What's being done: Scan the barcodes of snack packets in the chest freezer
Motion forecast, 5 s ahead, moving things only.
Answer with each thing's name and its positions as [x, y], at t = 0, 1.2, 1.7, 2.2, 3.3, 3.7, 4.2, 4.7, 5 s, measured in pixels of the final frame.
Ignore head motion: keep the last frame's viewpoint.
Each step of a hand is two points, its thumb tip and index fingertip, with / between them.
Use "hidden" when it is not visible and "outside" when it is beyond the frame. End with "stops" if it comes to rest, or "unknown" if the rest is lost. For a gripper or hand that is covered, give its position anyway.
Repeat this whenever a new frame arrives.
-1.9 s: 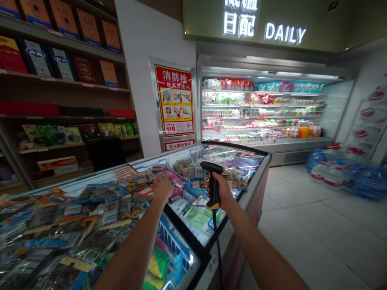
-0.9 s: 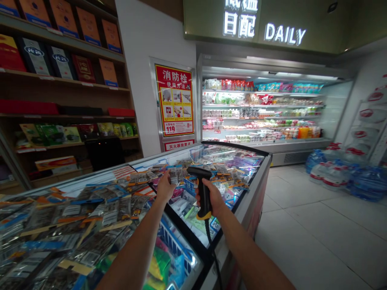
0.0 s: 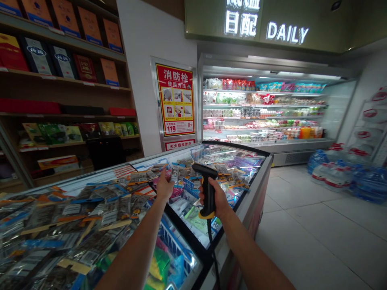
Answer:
black and yellow barcode scanner: [207, 188] [207, 181] [207, 183] [207, 184] [203, 197] [204, 196] [211, 188] stops
clear snack packet with orange trim: hidden hidden [155, 179] [163, 186] [175, 168] [173, 166] hidden hidden hidden
left hand: [172, 182]/[166, 169] [167, 166]/[167, 162] [159, 182]/[161, 180] [169, 189]/[164, 183] [168, 177]/[165, 168] [168, 177]/[163, 167] unknown
right hand: [209, 177]/[202, 181] [208, 171]/[202, 177] [207, 173]/[202, 182] [208, 175]/[203, 181] [201, 184]/[196, 192] [202, 184]/[198, 193] [212, 178]/[208, 185] [211, 179]/[207, 185] [210, 180]/[205, 185]

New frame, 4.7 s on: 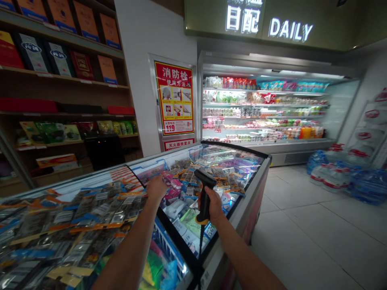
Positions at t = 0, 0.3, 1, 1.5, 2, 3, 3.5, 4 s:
black and yellow barcode scanner: [204, 196] [203, 196] [201, 199] [199, 203] [199, 201] [204, 195] [204, 196] [203, 198]
clear snack packet with blue edges: hidden [163, 188] [171, 183] [173, 179] [174, 178] [171, 177] hidden hidden
left hand: [165, 183]/[165, 178] [165, 190]/[157, 184] [168, 192]/[166, 175] [170, 188]/[165, 172] [170, 187]/[165, 171] [166, 183]/[166, 176] unknown
right hand: [205, 186]/[201, 192] [204, 187]/[199, 192] [201, 189]/[196, 193] [198, 191]/[193, 197] [200, 190]/[193, 193] [205, 183]/[199, 188] [205, 185]/[199, 191] [204, 187]/[198, 191]

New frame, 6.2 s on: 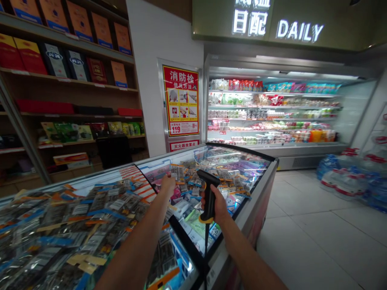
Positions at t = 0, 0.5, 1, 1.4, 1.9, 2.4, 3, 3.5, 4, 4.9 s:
clear packet of brown snacks: [177, 172] [185, 173] hidden hidden hidden hidden hidden hidden hidden hidden
clear snack packet with tan edges: hidden hidden [157, 217] [168, 204] [172, 181] [174, 178] [172, 177] [179, 172] hidden hidden
dark snack packet with orange ends: [164, 258] [164, 258] [164, 258] [164, 258] [164, 258] [164, 258] [164, 258] [164, 258] [164, 258] [176, 178]
left hand: [175, 178]/[175, 174] [185, 178]/[185, 175] [166, 200]/[166, 194] [171, 192]/[171, 192] [163, 186]/[165, 178] [168, 186]/[168, 182] [169, 185]/[167, 180] [182, 175]/[182, 170] unknown

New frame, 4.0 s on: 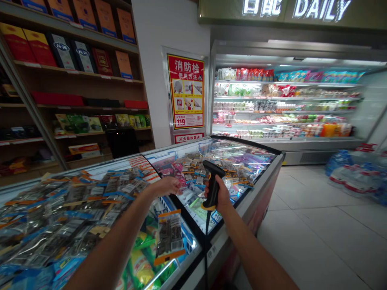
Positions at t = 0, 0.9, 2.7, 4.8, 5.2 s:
dark snack packet with orange ends: [169, 236] [181, 165] hidden hidden hidden

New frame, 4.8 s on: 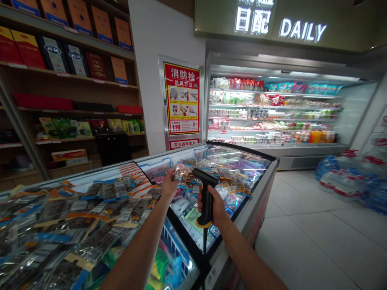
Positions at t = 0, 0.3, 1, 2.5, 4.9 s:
black and yellow barcode scanner: [206, 197] [206, 197] [206, 195] [194, 190] [196, 194]
small clear snack packet with barcode: [182, 173] [182, 173] [180, 172] [171, 171] hidden
left hand: [177, 181]/[177, 170] [177, 182]/[177, 170] [175, 180]/[176, 170] [170, 180]/[170, 170] [158, 192]/[157, 179]
right hand: [208, 185]/[202, 192] [208, 185]/[202, 190] [206, 181]/[200, 187] [193, 174]/[187, 183] [196, 180]/[191, 187]

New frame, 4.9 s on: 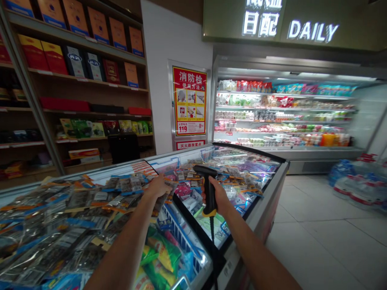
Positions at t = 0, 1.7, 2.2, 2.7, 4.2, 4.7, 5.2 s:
clear packet of dark snacks: [170, 184] [185, 169] hidden hidden hidden hidden hidden
dark snack packet with tan ends: hidden hidden [163, 206] [171, 192] [188, 170] hidden hidden
left hand: [170, 188]/[169, 176] [183, 174]/[183, 168] [172, 193]/[175, 185] [172, 194]/[173, 178] [185, 169]/[180, 160] [152, 190]/[152, 179] [150, 197]/[145, 187]
right hand: [209, 176]/[203, 183] [213, 175]/[208, 184] [210, 178]/[205, 185] [209, 178]/[204, 185] [216, 175]/[211, 182] [214, 176]/[209, 182] [213, 178]/[208, 183]

